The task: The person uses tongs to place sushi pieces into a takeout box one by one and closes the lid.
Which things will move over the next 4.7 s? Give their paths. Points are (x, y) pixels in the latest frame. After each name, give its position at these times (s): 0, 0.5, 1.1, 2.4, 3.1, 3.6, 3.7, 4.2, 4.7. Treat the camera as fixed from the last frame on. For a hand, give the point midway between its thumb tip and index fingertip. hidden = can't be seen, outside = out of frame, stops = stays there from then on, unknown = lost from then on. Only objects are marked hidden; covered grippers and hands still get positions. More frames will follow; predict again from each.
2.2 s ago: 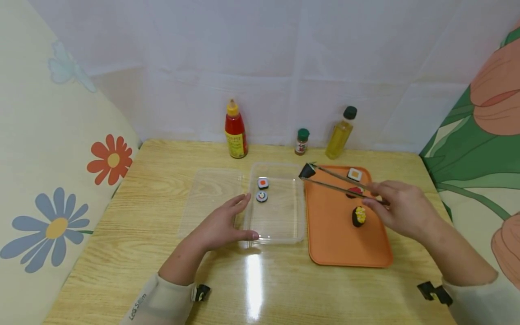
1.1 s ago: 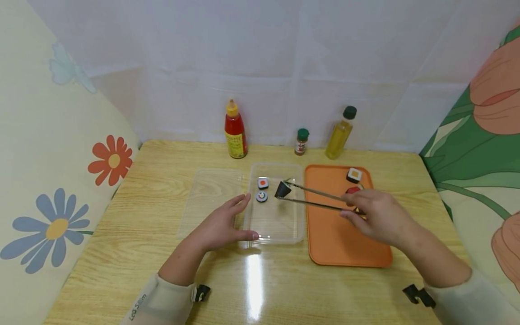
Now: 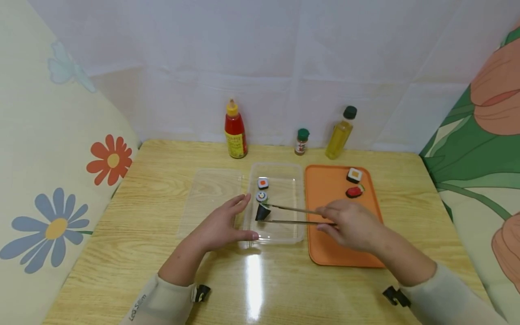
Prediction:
metal tongs: (302, 217) (298, 219) (296, 220) (305, 215) (316, 210) (329, 204) (330, 203) (341, 197) (352, 191)
right hand: (298, 219) (292, 220) (291, 221) (301, 219) (316, 216) (327, 212) (329, 211) (340, 208) (350, 204)

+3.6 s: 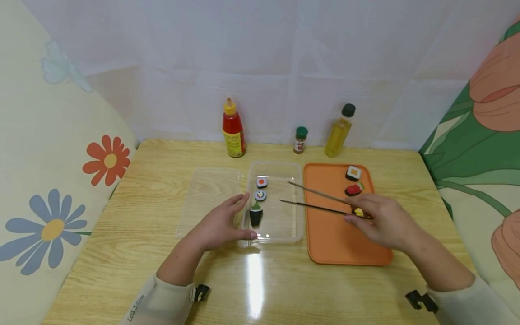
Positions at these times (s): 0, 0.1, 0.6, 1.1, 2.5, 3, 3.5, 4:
metal tongs: (327, 202) (329, 201) (339, 196) (351, 190) (382, 188) stops
right hand: (326, 211) (328, 210) (339, 207) (349, 203) (376, 197) (381, 197) (381, 196) (378, 193)

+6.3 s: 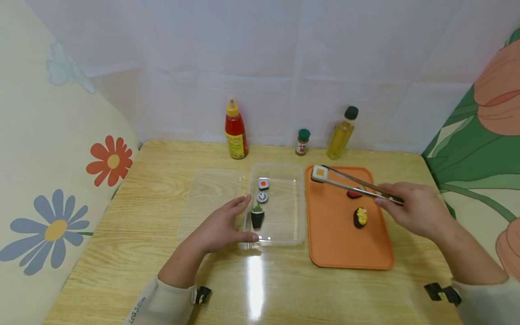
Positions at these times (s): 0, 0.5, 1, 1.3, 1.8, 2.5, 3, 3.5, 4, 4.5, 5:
metal tongs: (361, 185) (344, 185) (331, 187) (325, 188) (317, 188) (312, 182) (310, 179) (310, 177) (312, 176) (320, 178) (332, 179)
square sushi roll with orange center: (320, 173) (303, 175) (292, 179) (287, 181) (282, 182) stops
right hand: (357, 195) (341, 196) (327, 196) (321, 196) (311, 191) (305, 187) (301, 182) (301, 177) (303, 176) (313, 179) (326, 182)

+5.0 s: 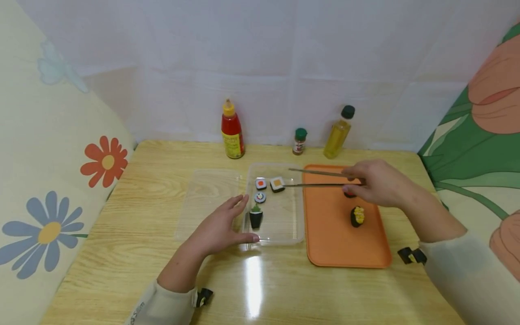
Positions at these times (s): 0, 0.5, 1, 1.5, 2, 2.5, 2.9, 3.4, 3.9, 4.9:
metal tongs: (329, 179) (343, 184) (358, 187) (372, 192) (383, 195) (390, 197) (393, 199) (393, 200) (393, 200) (379, 192)
red-topped gunkan sushi: (351, 192) (351, 192) (351, 192) (351, 192) (351, 192) (351, 192) (351, 192) (352, 191) (351, 189) (336, 182)
right hand: (323, 182) (339, 190) (356, 194) (369, 198) (380, 201) (387, 203) (390, 205) (390, 206) (390, 205) (379, 197)

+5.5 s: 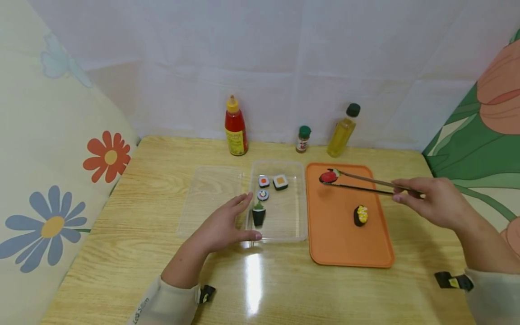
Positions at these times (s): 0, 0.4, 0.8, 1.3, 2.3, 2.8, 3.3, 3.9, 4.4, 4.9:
metal tongs: (374, 185) (360, 185) (343, 187) (329, 189) (317, 184) (312, 185) (312, 185) (318, 186) (325, 189) (335, 195)
red-topped gunkan sushi: (329, 177) (314, 179) (298, 185) (285, 191) (278, 194) stops
right hand: (375, 191) (361, 190) (344, 191) (328, 191) (308, 183) (301, 185) (300, 184) (310, 185) (318, 189) (336, 197)

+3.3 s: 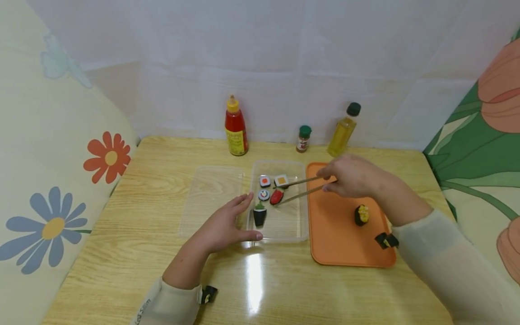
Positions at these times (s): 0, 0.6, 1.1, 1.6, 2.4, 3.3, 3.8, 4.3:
metal tongs: (313, 185) (319, 185) (326, 188) (336, 195) (356, 201) (375, 215) (386, 221) (397, 230)
right hand: (301, 183) (311, 185) (319, 188) (337, 196) (358, 206) (376, 222) (389, 230) (400, 240)

